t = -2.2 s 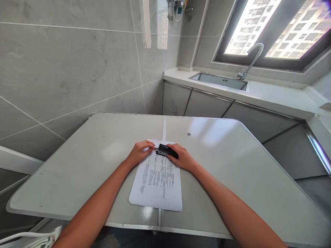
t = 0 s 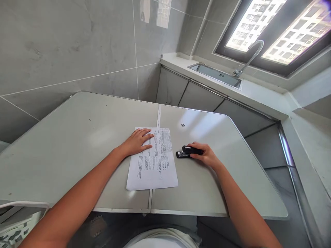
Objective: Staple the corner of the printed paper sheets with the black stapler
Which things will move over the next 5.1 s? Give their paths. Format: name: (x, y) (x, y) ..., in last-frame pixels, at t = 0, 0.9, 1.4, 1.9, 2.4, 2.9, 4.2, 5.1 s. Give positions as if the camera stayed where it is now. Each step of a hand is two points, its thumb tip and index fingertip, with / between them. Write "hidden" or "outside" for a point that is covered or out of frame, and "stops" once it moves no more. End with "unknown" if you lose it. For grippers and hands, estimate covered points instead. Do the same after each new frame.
black stapler: (189, 151) (182, 154) (178, 151) (178, 152) (178, 153) (177, 153) (155, 151) (179, 156)
printed paper sheets: (153, 158) (154, 159) (153, 159) (153, 159) (153, 159) (153, 159) (155, 160) (178, 164)
left hand: (152, 145)/(155, 136) (151, 146)/(155, 138) (152, 147)/(155, 138) (152, 147)/(155, 138) (152, 147)/(155, 138) (152, 148)/(155, 138) (135, 128)/(138, 129) (136, 130)/(138, 130)
right hand: (189, 153)/(186, 146) (181, 158)/(176, 150) (180, 155)/(172, 150) (179, 156)/(172, 150) (179, 156)/(171, 150) (182, 158)/(168, 153) (157, 154)/(159, 153) (167, 136)/(167, 126)

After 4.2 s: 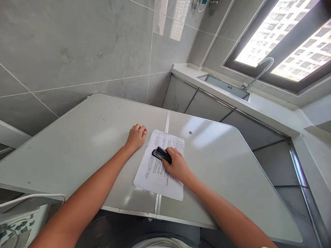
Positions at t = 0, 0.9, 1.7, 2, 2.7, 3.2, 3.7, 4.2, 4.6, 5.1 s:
black stapler: (162, 155) (185, 163) (175, 164) (169, 162) (141, 159) (133, 157) (133, 157) (133, 157) (149, 160) (158, 160)
printed paper sheets: (162, 165) (184, 171) (175, 172) (168, 171) (138, 168) (133, 167) (134, 165) (136, 163) (149, 165) (161, 165)
small strip of staples: (190, 133) hidden hidden hidden (149, 126) (143, 124) stops
left hand: (145, 131)/(146, 132) (145, 133)/(147, 133) (144, 133)/(146, 133) (144, 133)/(146, 133) (138, 124)/(139, 124) (138, 132)/(139, 131) (138, 130)/(138, 133) (138, 130)/(138, 132) (146, 137)/(146, 137) (151, 145)/(150, 146)
right hand: (165, 159)/(167, 158) (174, 142)/(175, 131) (165, 141)/(160, 134) (158, 141)/(153, 136) (143, 135)/(149, 128) (151, 134)/(153, 129) (156, 142)/(158, 143) (156, 154)/(159, 140) (171, 156)/(167, 157) (178, 156)/(175, 153)

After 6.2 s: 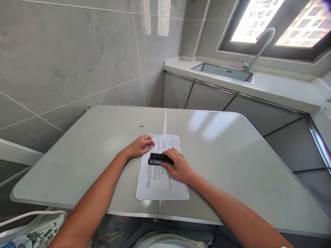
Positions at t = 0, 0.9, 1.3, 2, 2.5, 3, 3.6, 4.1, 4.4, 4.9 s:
black stapler: (162, 160) (167, 148) (166, 148) (167, 144) (169, 143) (171, 146) stops
small strip of staples: (142, 126) (142, 126) (142, 126) (142, 126) (142, 126) (142, 126) (142, 126) (142, 126) (143, 128) (145, 132)
left hand: (151, 147)/(154, 147) (155, 154)/(155, 150) (155, 154)/(153, 151) (146, 130)/(155, 132) (153, 139)/(156, 138) (151, 137)/(156, 139) (165, 160)/(165, 162) (145, 133)/(146, 127) (148, 135)/(148, 128) (139, 133)/(144, 131)
right hand: (164, 162)/(162, 157) (172, 151)/(173, 145) (172, 150)/(177, 151) (172, 151)/(166, 148) (173, 149)/(167, 147) (169, 149)/(170, 143) (168, 158)/(164, 159) (192, 137)/(191, 138) (190, 136)/(189, 135) (191, 136)/(190, 133)

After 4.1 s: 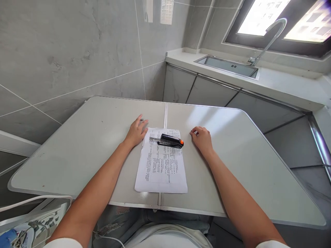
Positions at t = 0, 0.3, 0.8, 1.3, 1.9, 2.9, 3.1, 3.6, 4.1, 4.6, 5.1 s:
black stapler: (171, 141) (171, 141) (171, 141) (171, 142) (170, 141) (169, 141) (170, 143) (168, 143) (184, 144) (192, 147) (183, 153)
printed paper sheets: (162, 161) (162, 161) (162, 161) (162, 161) (162, 161) (162, 161) (162, 161) (162, 161) (181, 164) (185, 166) (178, 172)
small strip of staples: (142, 120) (144, 122) (146, 126) (149, 130) hidden hidden hidden hidden hidden hidden hidden
small strip of staples: (195, 132) (195, 131) (193, 129) (191, 125) stops
left hand: (146, 127)/(146, 121) (148, 129)/(148, 122) (140, 127)/(144, 125) (150, 130)/(153, 129) (157, 141)/(158, 142) (150, 140)/(150, 143) (155, 142)/(155, 141) (156, 139)/(154, 140) (149, 136)/(153, 138) stops
right hand: (193, 132)/(192, 132) (191, 131)/(190, 130) (192, 131)/(191, 128) (182, 135)/(178, 135) (179, 137)/(175, 138) (171, 143)/(169, 137) (171, 145)/(168, 140) (168, 145)/(167, 140) (185, 150)/(188, 147) (187, 133)/(187, 128) (173, 141)/(172, 128)

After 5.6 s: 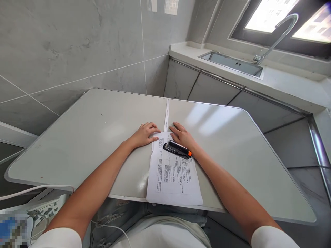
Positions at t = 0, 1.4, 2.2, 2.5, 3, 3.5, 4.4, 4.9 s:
black stapler: (178, 150) (145, 139) (145, 139) (145, 139) (143, 139) (154, 140) (163, 141) (165, 140)
printed paper sheets: (173, 169) (142, 160) (140, 156) (141, 156) (140, 157) (155, 156) (166, 159) (164, 160)
left hand: (158, 138)/(161, 133) (143, 126)/(143, 128) (143, 123)/(143, 125) (141, 121)/(143, 122) (141, 121)/(142, 122) (143, 124)/(145, 125) (148, 129)/(150, 129) (149, 128)/(152, 129)
right hand: (172, 134)/(168, 128) (160, 132)/(162, 129) (160, 135)/(159, 128) (159, 135)/(156, 134) (159, 136)/(155, 138) (170, 134)/(167, 135) (164, 144)/(163, 137) (168, 141)/(164, 133)

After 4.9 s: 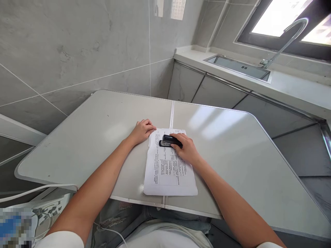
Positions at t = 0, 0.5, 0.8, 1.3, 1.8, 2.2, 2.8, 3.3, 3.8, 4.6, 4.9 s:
black stapler: (171, 142) (171, 141) (172, 142) (171, 142) (177, 137) (173, 138) (175, 140) stops
left hand: (153, 129)/(157, 130) (157, 134)/(159, 136) (157, 134)/(159, 136) (157, 134)/(159, 135) (155, 122)/(156, 126) (159, 123)/(160, 133) (156, 122)/(159, 118) (168, 145)/(170, 137) (159, 128)/(159, 128) (146, 125)/(151, 121) (148, 125)/(151, 124)
right hand: (174, 143)/(169, 135) (185, 136)/(179, 138) (186, 136)/(180, 138) (184, 136)/(179, 135) (179, 140)/(175, 135) (175, 143)/(167, 142) (174, 142)/(174, 136) (171, 149)/(165, 146) (187, 135)/(185, 133) (196, 129)/(192, 124) (180, 137)/(177, 130)

